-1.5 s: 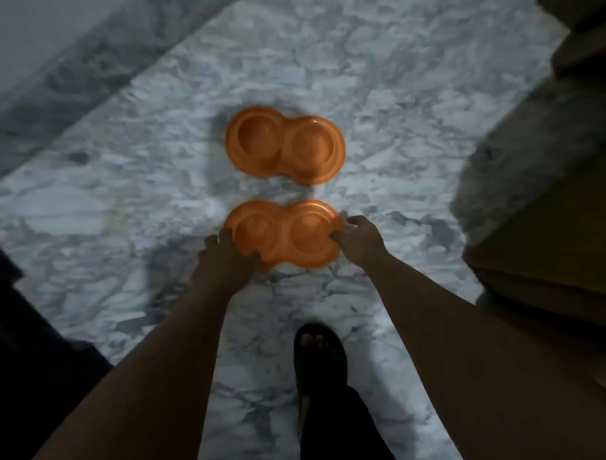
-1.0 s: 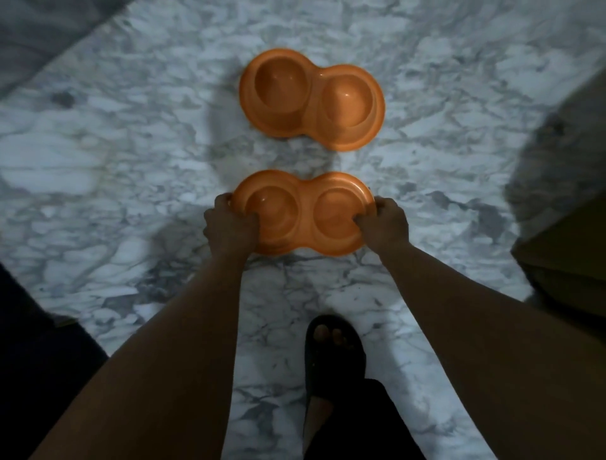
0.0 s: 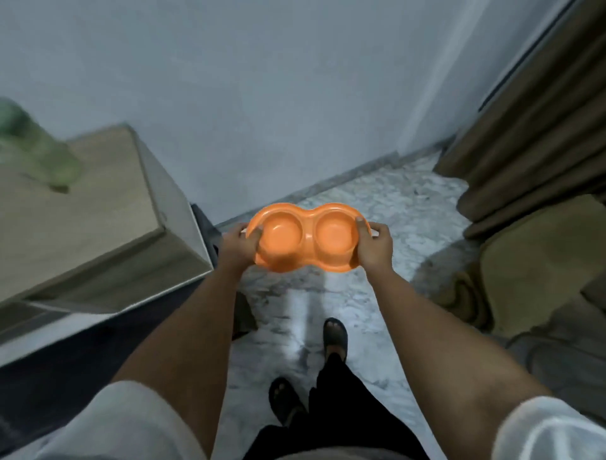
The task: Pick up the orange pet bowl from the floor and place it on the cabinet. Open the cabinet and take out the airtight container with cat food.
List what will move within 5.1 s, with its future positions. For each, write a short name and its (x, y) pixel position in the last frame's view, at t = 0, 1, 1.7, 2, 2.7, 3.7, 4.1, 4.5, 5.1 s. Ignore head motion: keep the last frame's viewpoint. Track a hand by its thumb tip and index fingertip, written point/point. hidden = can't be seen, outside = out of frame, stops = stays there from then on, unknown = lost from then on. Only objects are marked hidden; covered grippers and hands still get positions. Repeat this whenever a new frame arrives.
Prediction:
orange double pet bowl: (309, 237) (117, 252) outside outside outside outside outside outside outside
left hand: (261, 227)/(256, 231) (4, 305)/(6, 314) outside outside outside outside outside outside (3, 272)/(50, 284)
right hand: (359, 218)/(364, 226) (136, 180)/(156, 197) outside outside outside outside outside (19, 302)/(31, 323) (82, 228)/(100, 253)

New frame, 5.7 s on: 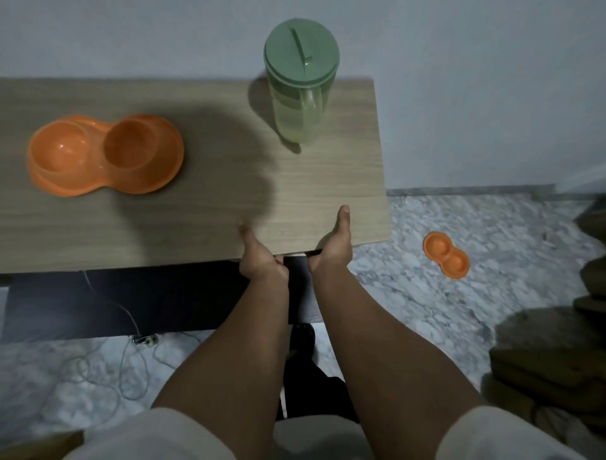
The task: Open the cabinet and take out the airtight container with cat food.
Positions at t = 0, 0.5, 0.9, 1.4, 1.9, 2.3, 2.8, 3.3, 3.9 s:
wooden cabinet door: (301, 252) (301, 252) (292, 256) (319, 273) (343, 295) (377, 293) (402, 276) (414, 259) (417, 257)
left hand: (250, 216)/(265, 232) (253, 229)/(254, 250) (247, 263)/(229, 266) (275, 341)/(275, 332) (341, 397)/(335, 395) (400, 338)/(405, 344) (480, 296)/(486, 305) (502, 265)/(503, 267) (480, 293)/(454, 287)
right hand: (335, 204)/(325, 219) (329, 230)/(320, 247) (334, 261)/(328, 270) (308, 320)/(322, 312) (342, 353)/(352, 334) (423, 353)/(416, 354) (489, 317)/(480, 331) (516, 285)/(498, 282) (505, 294)/(492, 286)

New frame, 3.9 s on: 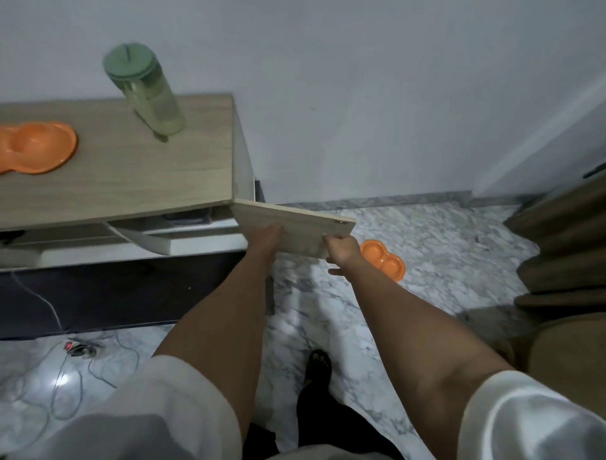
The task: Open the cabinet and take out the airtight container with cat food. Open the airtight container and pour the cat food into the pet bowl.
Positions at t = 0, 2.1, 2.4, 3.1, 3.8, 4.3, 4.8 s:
wooden cabinet door: (292, 230) (319, 222) stops
clear plastic food container: (187, 217) hidden (203, 220) (157, 262) outside outside outside
clip-on container lid with sticker: hidden hidden hidden (126, 264) outside outside outside

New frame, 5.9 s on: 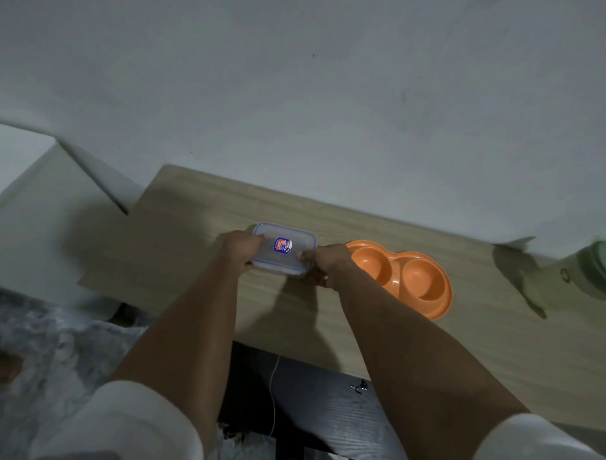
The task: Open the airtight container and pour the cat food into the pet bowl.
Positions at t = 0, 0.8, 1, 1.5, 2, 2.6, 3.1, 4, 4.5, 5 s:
clear plastic food container: (282, 254) (282, 254) (277, 252) (290, 268) (289, 272) (289, 273) (289, 275) (289, 275) (298, 273) (374, 249)
clip-on container lid with sticker: (282, 246) (280, 245) (275, 245) (288, 260) (289, 265) (289, 265) (291, 236) (266, 219) stops
left hand: (267, 236)/(258, 241) (263, 239)/(253, 240) (258, 246)/(243, 249) (288, 283)/(276, 285) (287, 272)/(280, 260) (289, 269)/(279, 259) (265, 235)/(261, 222) (250, 237)/(253, 245) (278, 262)/(278, 269) (371, 226)/(374, 234)
right hand: (294, 262)/(307, 262) (294, 256)/(307, 256) (292, 250)/(306, 242) (291, 251)/(305, 268) (291, 266)/(306, 274) (292, 263)/(310, 268) (320, 247)/(324, 256) (300, 236)/(300, 247) (332, 265)/(328, 274) (410, 247)/(393, 259)

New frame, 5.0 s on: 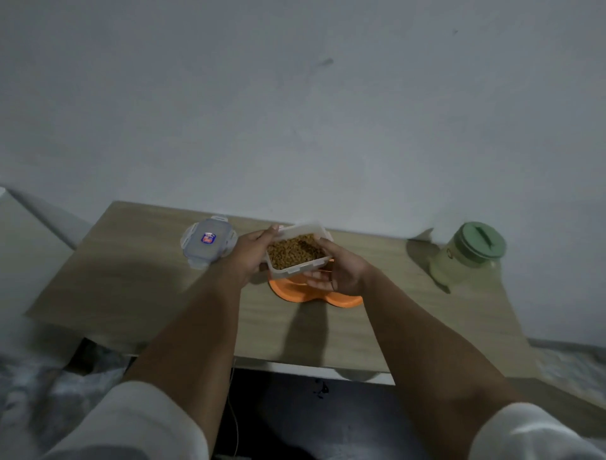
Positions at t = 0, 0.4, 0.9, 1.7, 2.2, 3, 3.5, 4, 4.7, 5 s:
clear plastic food container: (297, 250) (334, 240) (327, 251) (328, 247) (327, 251) (328, 252) (329, 252) (327, 257) (329, 252) (329, 251)
left hand: (278, 227)/(285, 234) (286, 274)/(274, 258) (293, 297)/(273, 262) stops
right hand: (310, 240)/(306, 253) (342, 239)/(348, 247) (331, 254)/(346, 253) (325, 252)/(346, 248) (323, 257)/(345, 253) stops

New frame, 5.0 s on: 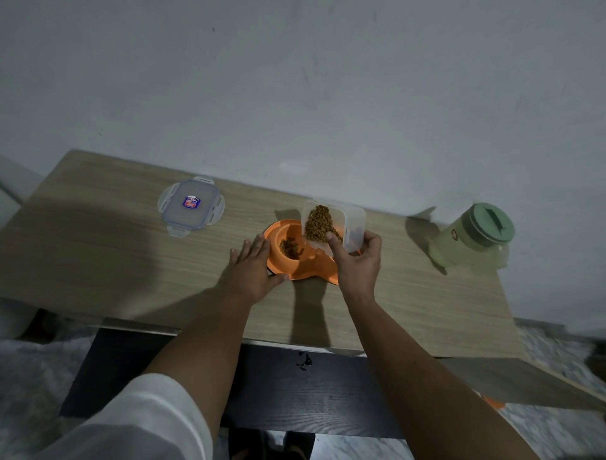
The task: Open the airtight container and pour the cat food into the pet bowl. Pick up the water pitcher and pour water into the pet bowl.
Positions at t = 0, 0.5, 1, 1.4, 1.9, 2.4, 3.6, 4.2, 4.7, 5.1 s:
orange double pet bowl: (310, 255) (310, 255) (310, 255) (310, 255) (310, 255) (310, 255) (319, 251) (369, 261) stops
clear plastic food container: (333, 226) (335, 230) (334, 229) (333, 227) (330, 227) (233, 260) (215, 256) stops
left hand: (289, 274)/(266, 235) (288, 274)/(266, 235) (288, 273)/(265, 236) (288, 274)/(266, 236) (259, 265)/(245, 239) (201, 248)/(206, 250) (296, 248)/(271, 229) (360, 285)/(321, 240) (362, 293)/(322, 244) (358, 294)/(325, 247)
right hand: (330, 237)/(354, 233) (332, 240)/(356, 238) (332, 235)/(357, 235) (329, 232)/(354, 235) (355, 231)/(351, 238) (260, 244)/(254, 266) (356, 259)/(363, 255) (445, 233)/(443, 229) (513, 228)/(497, 259) (512, 232)/(489, 255)

